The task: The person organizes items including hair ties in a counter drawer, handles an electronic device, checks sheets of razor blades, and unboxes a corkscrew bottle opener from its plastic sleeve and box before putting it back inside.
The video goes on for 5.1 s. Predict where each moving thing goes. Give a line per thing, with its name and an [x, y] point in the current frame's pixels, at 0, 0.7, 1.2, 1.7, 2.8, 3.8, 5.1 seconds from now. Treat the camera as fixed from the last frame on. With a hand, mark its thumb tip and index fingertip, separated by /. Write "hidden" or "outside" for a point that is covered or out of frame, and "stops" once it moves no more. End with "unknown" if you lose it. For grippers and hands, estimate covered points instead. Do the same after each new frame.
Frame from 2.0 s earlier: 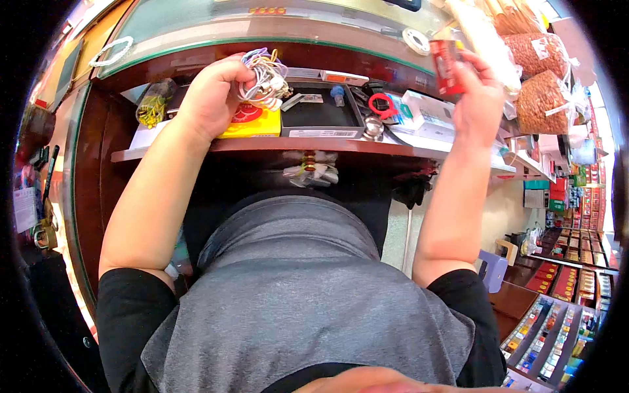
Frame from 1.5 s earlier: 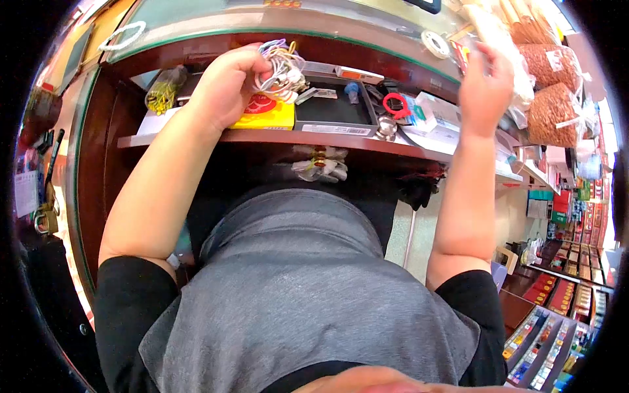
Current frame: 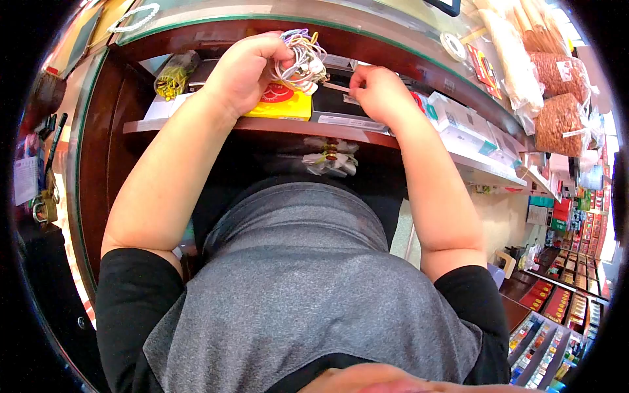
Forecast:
bundle of hair ties: [301, 61] [300, 60] [288, 61] [288, 62] [297, 63] [336, 88] [350, 95]
small wrapped razor blades: [339, 90] [345, 95] [357, 99] [465, 148] [429, 124] stops
left hand: [288, 51]/[290, 53] [285, 51]/[289, 49] [278, 52]/[299, 39] [277, 51]/[299, 40] [299, 60]/[312, 45] [344, 102]/[341, 90] [348, 101]/[361, 92]
right hand: [356, 92]/[357, 91] [357, 103]/[357, 97] [369, 104]/[371, 97] [469, 148]/[471, 143] [433, 126]/[436, 125] [436, 129]/[436, 131] [435, 130]/[434, 130]

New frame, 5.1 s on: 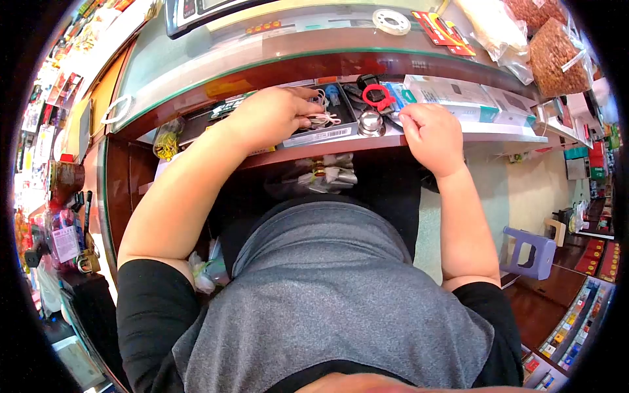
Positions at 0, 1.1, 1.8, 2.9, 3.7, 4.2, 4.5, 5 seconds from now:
bundle of hair ties: [320, 110] hidden [312, 100] stops
red battery blister packs: [443, 32] [443, 32] [443, 32] [443, 32] [429, 30] [460, 45] [380, 23] [375, 30]
red plastic ring clamp: [377, 96] [377, 96] [381, 103] [324, 113] [313, 111] [316, 110] [310, 109] [301, 107]
left hand: [306, 122]/[318, 107] [353, 124]/[358, 105] [375, 103]/[383, 92] [321, 129]/[331, 105] [307, 132]/[312, 102] [309, 139]/[318, 111] [303, 139]/[315, 108] [257, 164]/[231, 97]
right hand: [406, 118]/[407, 118] [424, 101]/[422, 101] [421, 100]/[420, 101] [417, 105]/[419, 103] [420, 44]/[428, 19] [466, 56]/[454, 32] [389, 27]/[373, 8] [391, 44]/[366, 16]

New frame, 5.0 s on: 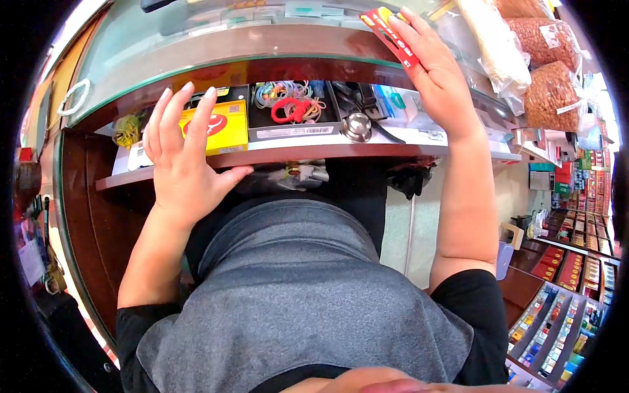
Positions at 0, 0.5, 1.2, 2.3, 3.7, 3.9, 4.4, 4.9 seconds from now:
red battery blister packs: [390, 36] [388, 50] [417, 94] [95, 125] [92, 61] [101, 55] [119, 45] hidden
white tape roll: hidden hidden hidden [123, 134] [119, 73] [126, 68] [140, 48] hidden
wooden drawer with black tray and yellow box: [305, 152] [267, 142] [283, 116] [236, 123] stops
wooden drawer with white lining: hidden hidden [121, 289] [150, 297] [152, 299] [154, 293] [165, 303] [165, 303]
left hand: [232, 168]/[212, 91] [239, 166]/[199, 75] [244, 123]/[222, 83] [166, 305]/[178, 304] [158, 299]/[171, 299] [161, 294]/[170, 291] [210, 383]/[218, 389] [211, 382]/[216, 380]
right hand: [407, 59]/[391, 22] [397, 73]/[389, 32] [414, 100]/[411, 75] [105, 147]/[96, 140] [101, 77]/[92, 77] [112, 65]/[98, 65] [134, 40]/[118, 43] [143, 26]/[126, 30]

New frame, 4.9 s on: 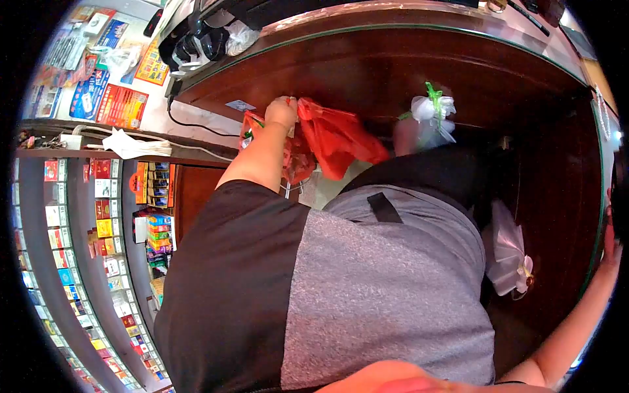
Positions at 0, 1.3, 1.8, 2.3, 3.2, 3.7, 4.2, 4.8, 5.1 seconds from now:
left hand: [294, 98]/[291, 104] [344, 106]/[332, 101] [577, 115]/[594, 100] unknown

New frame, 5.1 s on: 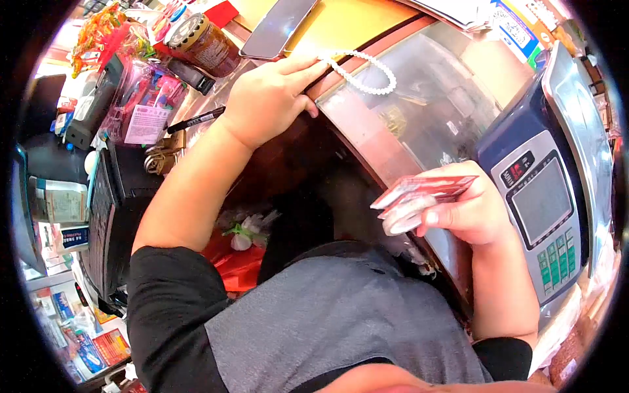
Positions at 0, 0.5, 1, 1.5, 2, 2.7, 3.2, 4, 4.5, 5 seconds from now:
red battery blister packs: [427, 191] [440, 165] [462, 149] [464, 184] [459, 181] [487, 130] [238, 232] [213, 243] [215, 244] [217, 239]
white tape roll: [409, 215] [422, 184] [456, 162] [446, 202] [444, 200] [472, 147] [243, 238] hidden hidden hidden
wooden drawer with white lining: hidden hidden [200, 235] [206, 220] [215, 222] [212, 275] [212, 271] [218, 269] stops
left hand: [308, 94]/[330, 58] [295, 200]/[288, 164] [209, 276]/[187, 265] [216, 262]/[194, 252] [210, 258]/[198, 249] [222, 282]/[210, 274] [224, 281]/[209, 271] [229, 281]/[209, 272] [230, 283]/[209, 273] [208, 280]/[206, 267]
right hand: [424, 224]/[400, 187] [437, 190]/[424, 150] [472, 166]/[456, 123] [464, 212]/[444, 165] [460, 209]/[437, 164] [489, 161]/[484, 114] [250, 245]/[234, 227] [219, 254]/[219, 236] [218, 251]/[221, 236] [228, 245]/[225, 231]

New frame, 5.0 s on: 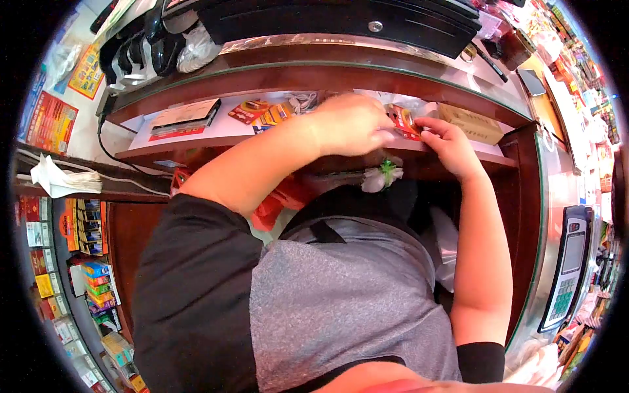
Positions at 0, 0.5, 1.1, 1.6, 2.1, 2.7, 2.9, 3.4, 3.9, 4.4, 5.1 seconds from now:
long white box: [345, 119] [347, 119] [313, 121] [350, 126] [350, 126] [350, 126] [350, 126] [350, 126] [350, 126] [350, 126] hidden
black electronic card reader: [340, 101] [340, 101] [340, 101] [340, 101] [346, 100] [345, 104] [344, 104] [345, 104] [346, 106] [348, 105] [380, 99]
left hand: [385, 139]/[387, 128] [318, 129]/[328, 113] [273, 128]/[291, 112] [314, 120]/[320, 100] [334, 110]/[331, 90] [335, 121]/[340, 98] [335, 124]/[343, 100] [334, 124]/[338, 102] [335, 126]/[339, 101] [343, 116]/[340, 94] [357, 128]/[375, 68]

